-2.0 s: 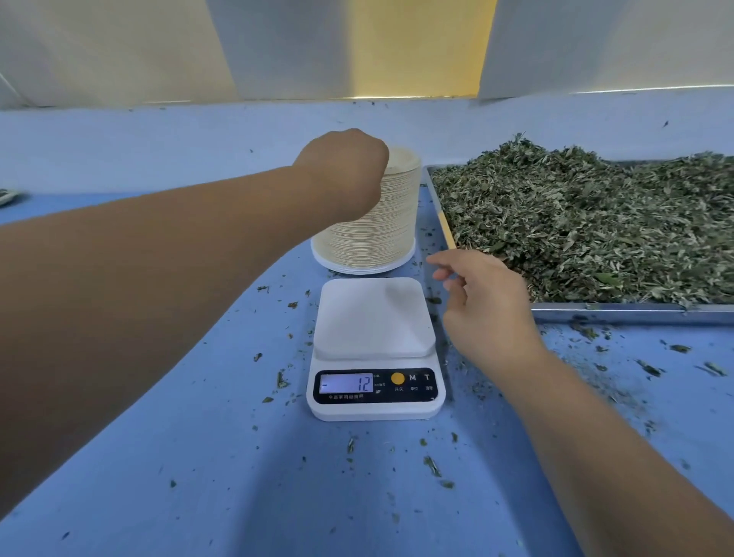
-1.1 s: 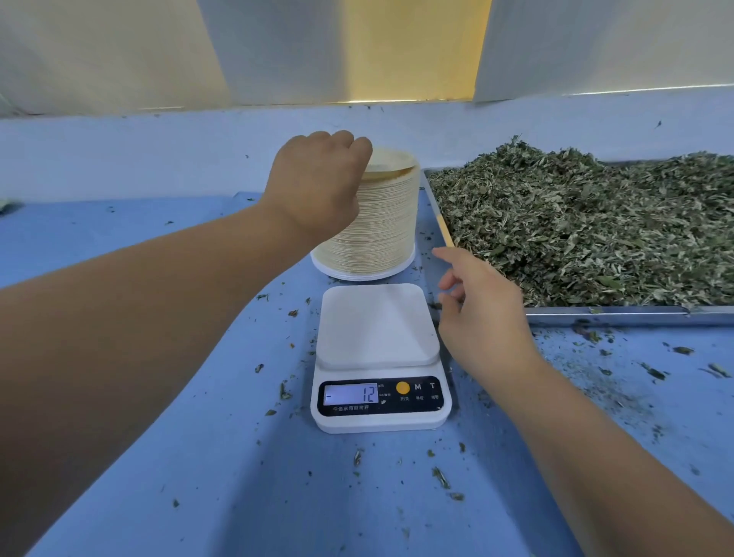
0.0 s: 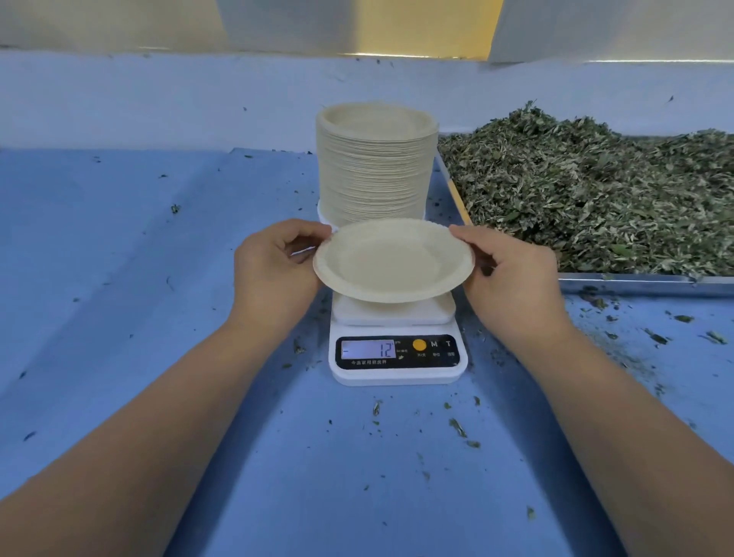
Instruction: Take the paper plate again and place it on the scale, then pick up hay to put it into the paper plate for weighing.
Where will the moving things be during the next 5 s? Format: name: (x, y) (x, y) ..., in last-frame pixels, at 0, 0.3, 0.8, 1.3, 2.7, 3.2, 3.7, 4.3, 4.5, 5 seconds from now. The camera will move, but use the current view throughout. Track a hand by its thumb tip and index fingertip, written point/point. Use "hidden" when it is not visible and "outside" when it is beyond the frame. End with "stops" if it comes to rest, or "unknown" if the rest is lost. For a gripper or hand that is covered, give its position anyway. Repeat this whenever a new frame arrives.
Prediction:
beige paper plate: (393, 261) (390, 278) stops
handful of dried green hay: hidden hidden hidden hidden hidden hidden (525, 210) (555, 182) (559, 175) (538, 137)
left hand: (328, 253)/(333, 233) (319, 263)/(321, 238) (291, 266)/(309, 245) (294, 265)/(315, 247) (302, 245)/(329, 242) (299, 242)/(329, 244) (300, 243)/(332, 246) (302, 246)/(335, 249) (303, 246)/(332, 245) (304, 244)/(322, 238)
right hand: (464, 253)/(450, 226) (495, 267)/(462, 232) (490, 262)/(481, 228) (478, 269)/(475, 233) (548, 226)/(514, 212) (541, 230)/(493, 185) (557, 213)/(507, 189) (584, 192)/(545, 150) (586, 188)/(548, 144) (565, 158)/(526, 112)

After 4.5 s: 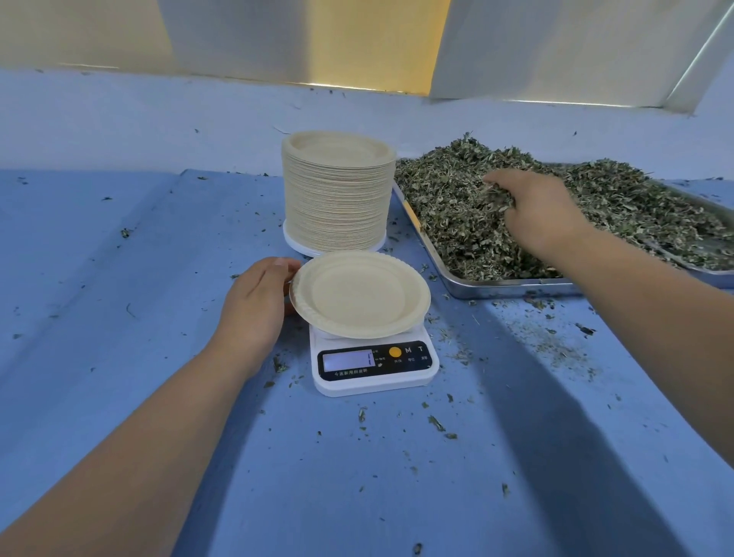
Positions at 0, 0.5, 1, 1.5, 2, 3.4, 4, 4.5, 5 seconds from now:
handful of dried green hay: (499, 198) (480, 167) (348, 274) (360, 293) stops
small bunch of dried green hay: hidden hidden hidden hidden hidden hidden (459, 229) (347, 242) (351, 267)
right hand: (520, 208)/(487, 171) (503, 184)/(469, 145) (376, 279)/(325, 252) (358, 270)/(333, 231) (441, 256)/(456, 279) (446, 251)/(467, 282) (449, 193)/(466, 233) (334, 218)/(352, 247) (342, 252)/(331, 262)

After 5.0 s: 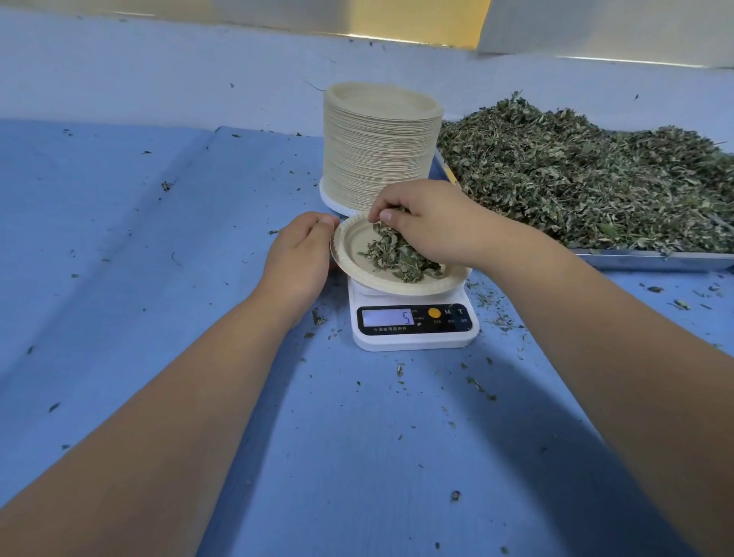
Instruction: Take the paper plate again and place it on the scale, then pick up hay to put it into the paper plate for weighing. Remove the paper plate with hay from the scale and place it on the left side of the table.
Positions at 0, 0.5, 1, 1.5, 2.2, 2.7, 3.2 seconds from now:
beige paper plate: (400, 253) (400, 253) (400, 253) (400, 253) (404, 252) (331, 243) outside
handful of dried green hay: (400, 255) (400, 255) (400, 255) (400, 255) (400, 252) (327, 246) outside
small bunch of dried green hay: (392, 226) (412, 214) (425, 237) (425, 237) (427, 237) (357, 226) outside
left hand: (328, 219)/(346, 230) (328, 219)/(348, 227) (328, 223)/(351, 229) (334, 218)/(355, 207) (339, 214)/(350, 209) (260, 217)/(274, 202) outside
right hand: (385, 209)/(373, 219) (389, 209)/(379, 191) (465, 201)/(451, 187) (454, 215)/(445, 230) (456, 216)/(456, 231) (387, 216)/(396, 231) outside/(5, 332)

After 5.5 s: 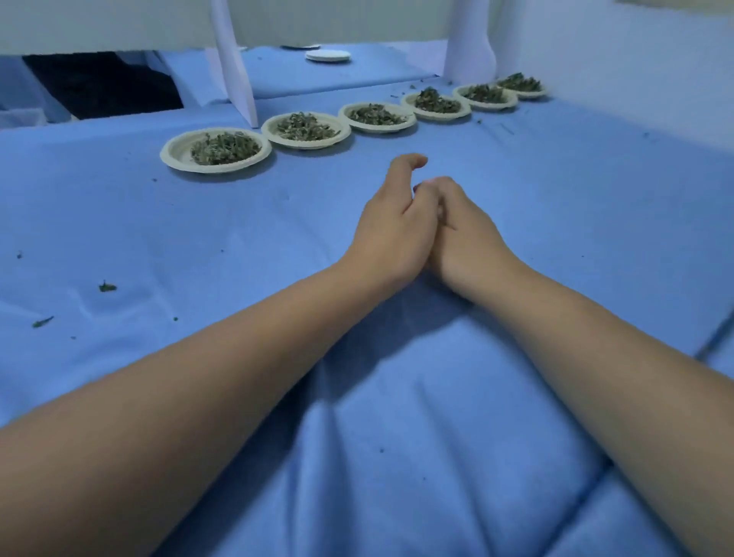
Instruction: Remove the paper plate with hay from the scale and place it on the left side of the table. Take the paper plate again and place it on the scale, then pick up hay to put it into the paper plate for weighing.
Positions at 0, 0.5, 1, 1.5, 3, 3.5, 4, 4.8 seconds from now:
left hand: (421, 184)/(422, 159) outside unknown
right hand: (415, 212)/(409, 195) outside unknown

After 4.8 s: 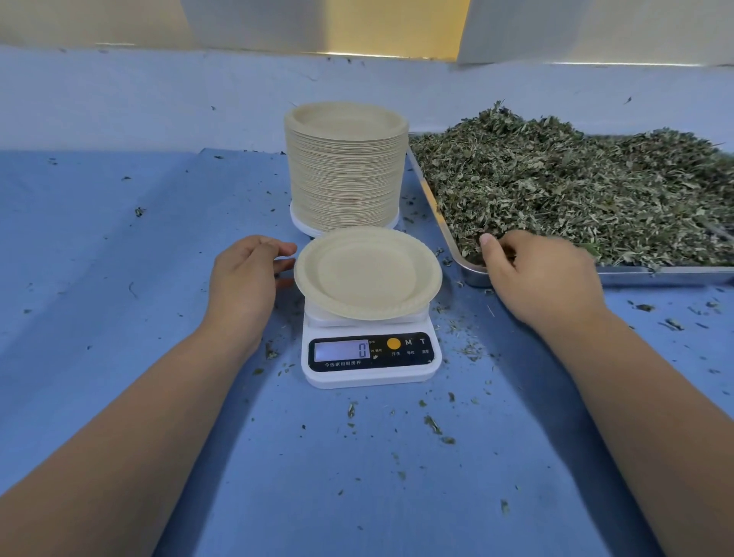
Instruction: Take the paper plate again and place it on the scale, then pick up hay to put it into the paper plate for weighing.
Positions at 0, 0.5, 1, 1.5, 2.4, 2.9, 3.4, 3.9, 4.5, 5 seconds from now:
handful of dried green hay: hidden hidden hidden hidden hidden hidden (483, 215) (343, 274) (354, 273) (354, 273)
right hand: (489, 233)/(509, 266) (470, 243)/(494, 279) (484, 244)/(504, 277) (496, 240)/(519, 280) (453, 244)/(476, 261) (438, 229)/(466, 263) (477, 179)/(486, 219) (323, 231)/(352, 246) (420, 228)/(429, 221) (458, 218)/(465, 239)

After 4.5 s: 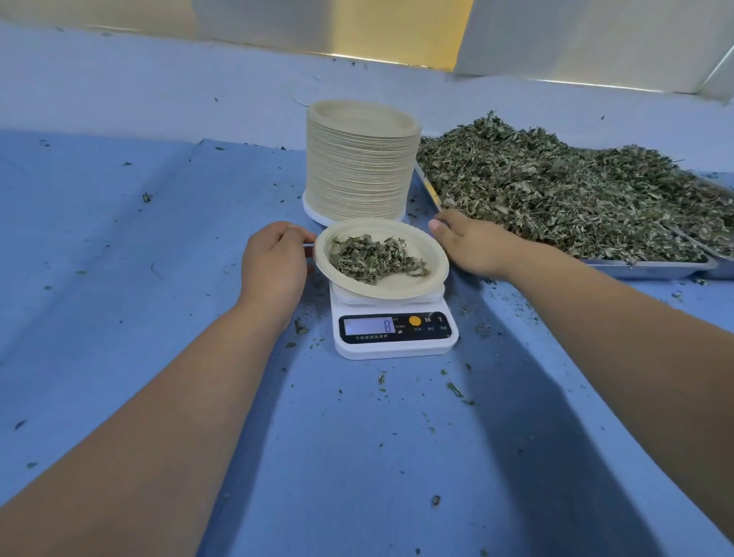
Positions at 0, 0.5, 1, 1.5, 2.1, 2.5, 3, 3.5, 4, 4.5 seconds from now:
small pinch of dried green hay: hidden hidden hidden hidden hidden hidden hidden hidden (483, 164) (378, 204)
left hand: (296, 242)/(318, 243) (297, 242)/(321, 244) (280, 237)/(300, 235) (292, 238)/(309, 239) (290, 235)/(304, 235) (291, 232)/(303, 234) (292, 232)/(304, 234) (293, 231)/(307, 234) (295, 233)/(309, 236) (295, 238)/(312, 238)
right hand: (432, 220)/(436, 216) (465, 213)/(469, 233) (463, 220)/(469, 241) (465, 215)/(484, 244) (472, 203)/(478, 219) (486, 202)/(485, 212) (493, 198)/(485, 201) (504, 183)/(498, 186) (480, 145)/(483, 172) (369, 183)/(374, 198)

